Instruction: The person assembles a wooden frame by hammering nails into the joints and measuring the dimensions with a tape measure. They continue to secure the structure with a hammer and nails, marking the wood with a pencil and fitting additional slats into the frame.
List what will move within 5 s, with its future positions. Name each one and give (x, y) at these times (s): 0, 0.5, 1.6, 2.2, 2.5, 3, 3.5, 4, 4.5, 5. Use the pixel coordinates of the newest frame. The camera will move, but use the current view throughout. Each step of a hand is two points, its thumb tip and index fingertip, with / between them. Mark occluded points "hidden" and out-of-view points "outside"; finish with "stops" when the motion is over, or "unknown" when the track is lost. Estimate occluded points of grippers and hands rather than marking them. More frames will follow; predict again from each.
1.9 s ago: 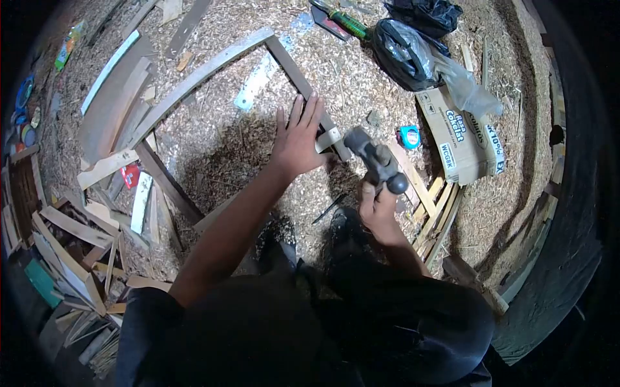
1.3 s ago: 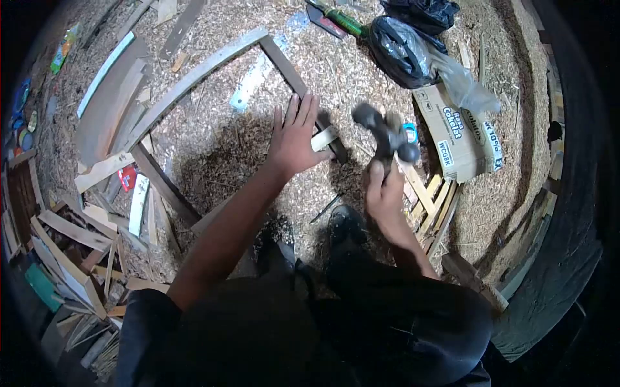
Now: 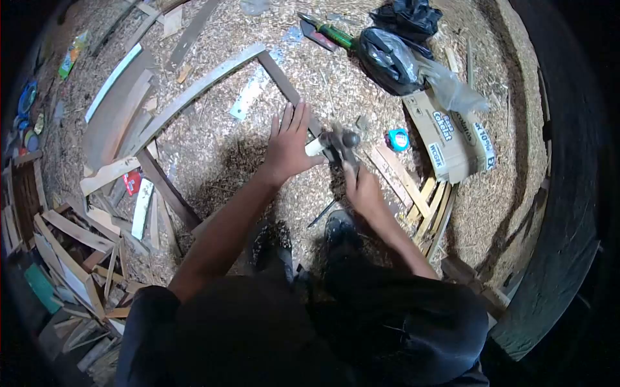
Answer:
ball-peen hammer: (345, 155) (385, 169) (364, 186) (364, 186) (364, 186) (364, 186) (364, 186) (364, 186) (364, 186) (362, 176)
wooden frame with two pale slats: (231, 133) (231, 136) (242, 127) (243, 100) (235, 77) (239, 146) (243, 146) (209, 142) (211, 145) (204, 136)
left hand: (321, 160)/(305, 104) (314, 167)/(292, 113) (160, 180)/(178, 186) (150, 162)/(167, 162) (120, 156)/(144, 147) (87, 169)/(109, 156) (126, 149)/(147, 144) (124, 114)/(120, 104) (173, 103)/(164, 94) (286, 164)/(273, 163)
right hand: (349, 169)/(353, 169) (376, 178)/(379, 181) (344, 107)/(346, 117) (367, 111)/(350, 127) (373, 94)/(351, 106) (353, 110)/(344, 105) (347, 104)/(343, 83) (284, 174)/(283, 165) (280, 173)/(279, 163) (357, 176)/(371, 161)

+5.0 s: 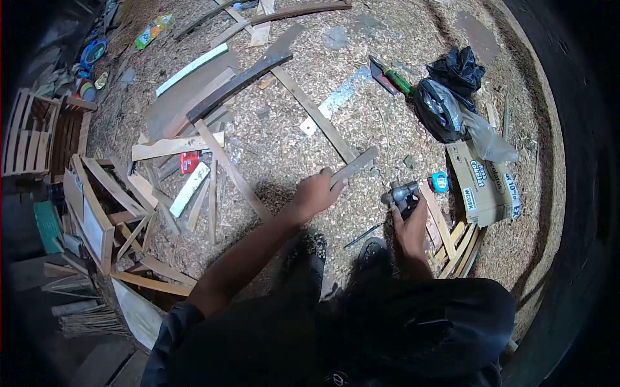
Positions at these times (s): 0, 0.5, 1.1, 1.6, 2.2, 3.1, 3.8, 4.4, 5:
ball-peen hammer: (404, 205) (393, 180) (376, 171) (388, 172) (390, 170) (374, 169) (400, 161) (386, 176) (396, 159)
left hand: (341, 182)/(329, 180) (340, 167)/(330, 185) (338, 169)/(329, 185) (338, 166)/(330, 185) (337, 165)/(330, 186) (334, 167)/(329, 186) (336, 174)/(327, 187) (339, 179)/(323, 194) (339, 178)/(323, 196)
right hand: (399, 205)/(414, 194) (397, 171)/(388, 181) (376, 179)/(381, 163) (383, 178)/(388, 162) (379, 178)/(383, 160) (374, 177)/(379, 166) (393, 167)/(399, 160) (380, 184)/(383, 179) (391, 170)/(392, 164)

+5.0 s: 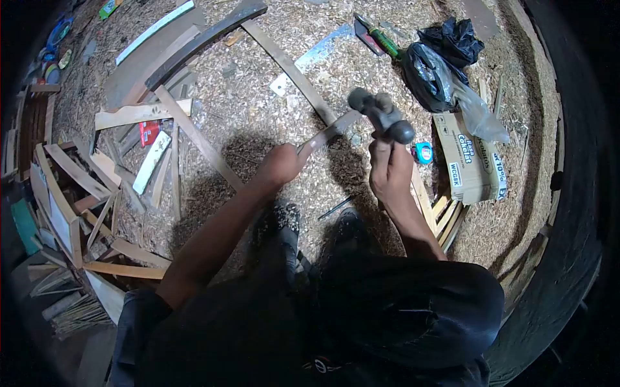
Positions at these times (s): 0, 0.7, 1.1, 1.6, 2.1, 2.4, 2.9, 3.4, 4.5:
ball-peen hammer: (384, 128) (352, 141) (358, 138) (383, 119) (349, 135) (354, 134) (357, 134) (394, 149) (387, 164)
wooden frame with two pale slats: (245, 105) (246, 105) (245, 105) (246, 106) (241, 103) (242, 103) (242, 102) (246, 108) (285, 80)
left hand: (313, 144)/(295, 163) (311, 146)/(295, 164) (308, 139)/(296, 162) (304, 142)/(293, 164) (306, 139)/(294, 162) (307, 141)/(294, 163) (304, 141)/(291, 161) (310, 153)/(289, 164) (318, 157)/(295, 147)
right hand: (376, 139)/(377, 132) (358, 149)/(353, 162) (364, 140)/(360, 152) (384, 126)/(371, 139) (352, 148)/(358, 145) (356, 147)/(362, 145) (359, 142)/(364, 141) (382, 150)/(384, 156) (380, 172)/(382, 171)

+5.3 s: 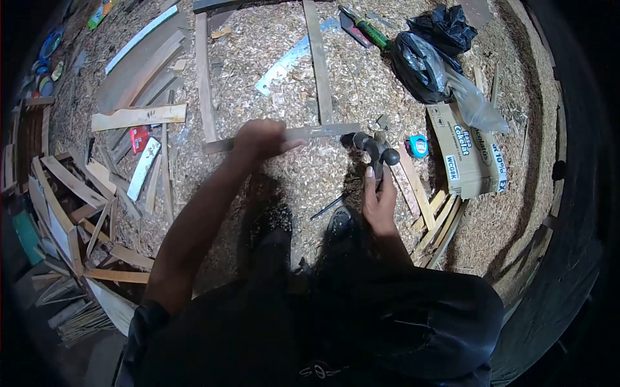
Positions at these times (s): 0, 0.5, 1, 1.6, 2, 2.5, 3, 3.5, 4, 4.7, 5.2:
ball-peen hammer: (377, 162) (374, 154) (375, 155) (370, 144) (348, 146) (373, 140) (376, 184) (387, 203) stops
wooden frame with two pale slats: (263, 66) (268, 70) (269, 71) (270, 68) (269, 69) (268, 69) (264, 70) (257, 62) outside (270, 52) (281, 55)
left hand: (302, 146)/(277, 135) (308, 146)/(283, 140) (307, 146)/(282, 138) (307, 146)/(284, 137) (306, 147)/(285, 134) (305, 145)/(283, 135) (281, 150)/(270, 137) (262, 151)/(243, 141) (95, 75)/(108, 76) (174, 90)/(169, 92) (182, 89)/(180, 87)
right hand: (369, 172)/(370, 167) (367, 164)/(372, 155) (366, 155)/(371, 144) (367, 152)/(373, 147) (354, 160)/(354, 150) (371, 152)/(377, 149) (377, 175)/(384, 148) (304, 147)/(290, 120) unknown

